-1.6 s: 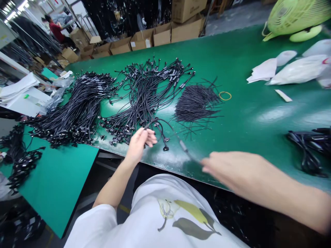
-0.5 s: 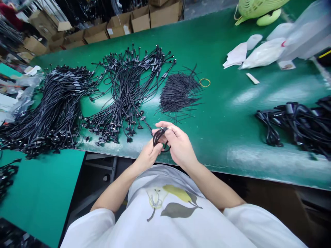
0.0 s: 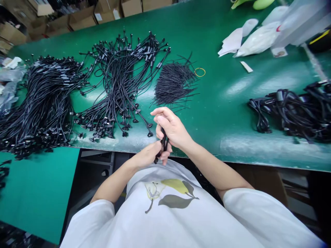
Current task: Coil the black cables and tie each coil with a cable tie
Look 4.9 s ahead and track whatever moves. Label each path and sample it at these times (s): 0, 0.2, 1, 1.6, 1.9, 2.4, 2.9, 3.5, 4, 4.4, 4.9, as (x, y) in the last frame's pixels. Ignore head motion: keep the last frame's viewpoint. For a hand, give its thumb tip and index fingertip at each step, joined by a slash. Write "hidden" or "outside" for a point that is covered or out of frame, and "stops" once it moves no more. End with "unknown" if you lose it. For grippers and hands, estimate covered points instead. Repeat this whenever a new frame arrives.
black cable: (163, 144) (164, 142) (164, 142) (167, 130) (150, 121) (156, 122) (164, 105) (159, 111) (157, 124) (158, 121) (158, 118)
black twist tie: hidden hidden hidden hidden hidden (194, 85) (175, 114) (159, 115) (160, 117) stops
left hand: (164, 142)/(171, 150) (164, 138)/(167, 149) (165, 144)/(162, 147) (163, 131)/(162, 139) (153, 120)/(154, 127) (157, 121)/(161, 125) (165, 109)/(169, 106) (160, 115)/(164, 113) (161, 124)/(165, 116) (162, 126)/(165, 128) (160, 120)/(164, 120)
right hand: (156, 118)/(152, 116) (166, 109)/(162, 117) (169, 141)/(170, 143) (172, 115)/(171, 116) (183, 86)/(182, 87) (200, 85)/(198, 88) (179, 114)/(179, 117) (166, 119)/(163, 119) (165, 126)/(164, 125) (167, 123)/(170, 126) (160, 112)/(163, 119)

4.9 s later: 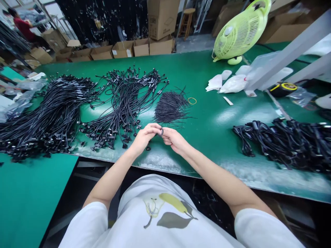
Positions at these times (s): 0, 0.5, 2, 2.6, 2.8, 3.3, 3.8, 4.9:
black cable: (157, 134) (151, 146) (161, 147) (163, 145) (163, 148) (163, 146) (170, 146) hidden
black twist tie: (159, 134) (151, 144) (162, 147) hidden hidden hidden hidden hidden
left hand: (158, 135)/(161, 135) (153, 142)/(157, 146) (159, 151)/(160, 142) (158, 146)/(165, 137) (157, 146)/(167, 139) (164, 149)/(166, 141) (165, 150)/(173, 146) (132, 142)/(134, 140)
right hand: (159, 129)/(161, 135) (156, 145)/(158, 151) (166, 149)/(169, 149) (163, 153)/(163, 141) (161, 155)/(162, 151) (161, 152)/(166, 149) (164, 150)/(167, 149) unknown

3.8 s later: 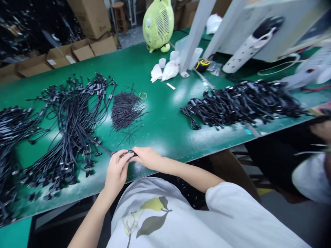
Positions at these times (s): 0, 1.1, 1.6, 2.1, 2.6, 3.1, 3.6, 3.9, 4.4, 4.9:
black cable: hidden hidden (69, 147) outside (49, 157) (67, 156) (94, 159) (87, 160) (103, 164) (105, 163)
left hand: (127, 161)/(133, 154) (94, 165)/(97, 162) (70, 161)/(77, 154) outside outside/(15, 206) (27, 187)/(35, 178) (90, 167)/(100, 161) (76, 164)/(89, 163) (92, 171)/(106, 176) (109, 170)/(120, 166)

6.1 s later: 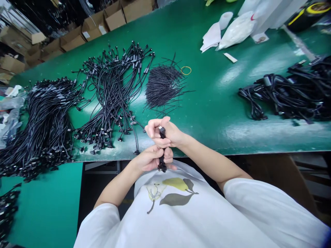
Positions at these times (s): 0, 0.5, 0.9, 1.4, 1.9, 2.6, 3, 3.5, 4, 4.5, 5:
black cable: (162, 149) (154, 146) (162, 147) (165, 144) (163, 138) (157, 121) (157, 126) (151, 149) (147, 131) (148, 144) (153, 136)
black twist tie: hidden hidden hidden hidden hidden (178, 107) (157, 131) (152, 131) (147, 131) (148, 142) (153, 139)
left hand: (164, 150)/(165, 155) (160, 140)/(158, 145) (166, 150)/(165, 157) (165, 146)/(161, 151) (162, 139)/(160, 145) (156, 125)/(161, 128) (156, 131)/(157, 122) (161, 142)/(157, 145) (144, 129)/(153, 123) (146, 136)/(158, 138) (153, 141)/(160, 137)
right hand: (165, 115)/(150, 135) (160, 140)/(153, 136) (167, 147)/(169, 148) (167, 146)/(170, 146) (165, 141)/(167, 141) (181, 109)/(183, 111) (161, 133)/(160, 134) (159, 144)/(161, 143) (149, 131)/(154, 137) (151, 144)/(157, 150) (150, 144)/(159, 149)

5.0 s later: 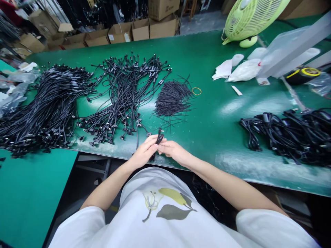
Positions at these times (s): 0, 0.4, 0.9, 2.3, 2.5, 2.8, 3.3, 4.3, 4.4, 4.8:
black cable: (158, 141) (156, 135) (168, 144) hidden hidden hidden hidden hidden hidden hidden
black cable: hidden hidden hidden (106, 135) (45, 113) (135, 144) (132, 115) (153, 136) (148, 133) (147, 129)
black twist tie: (157, 143) (156, 138) (168, 144) hidden hidden hidden hidden hidden hidden hidden
left hand: (159, 145)/(165, 143) (159, 140)/(158, 142) (167, 150)/(165, 135) (38, 198)/(55, 203) outside (130, 153)/(139, 150) (115, 129)/(120, 119) (141, 128)/(147, 133) (134, 125)/(139, 132) (133, 123)/(140, 132)
right hand: (154, 147)/(160, 154) (165, 145)/(159, 138) (176, 146)/(175, 145) (135, 98)/(137, 103) (148, 72)/(149, 75) (143, 142)/(148, 140) (179, 131)/(173, 128) (156, 119)/(155, 129) (155, 123)/(153, 129) (163, 119)/(158, 129)

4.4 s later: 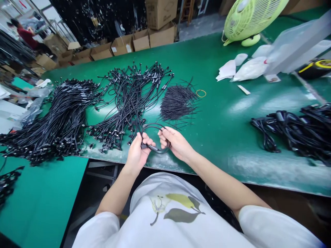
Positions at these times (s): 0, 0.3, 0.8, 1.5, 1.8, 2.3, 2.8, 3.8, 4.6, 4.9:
black cable: (155, 139) (154, 135) (158, 139) (163, 149) (163, 145) (165, 157) (168, 148) (173, 156) (173, 155) (173, 153)
left hand: (141, 131)/(146, 138) (140, 130)/(148, 138) (157, 140)/(159, 149) (172, 168)/(177, 153) (177, 160)/(173, 163) (156, 150)/(177, 167) (164, 142)/(173, 155) (175, 157)/(173, 162) stops
right hand: (162, 129)/(160, 135) (170, 124)/(166, 134) (158, 135)/(154, 134) (154, 140)/(153, 139) (154, 139)/(155, 139) (164, 130)/(162, 139) (162, 125)/(164, 128) (179, 153)/(181, 155) stops

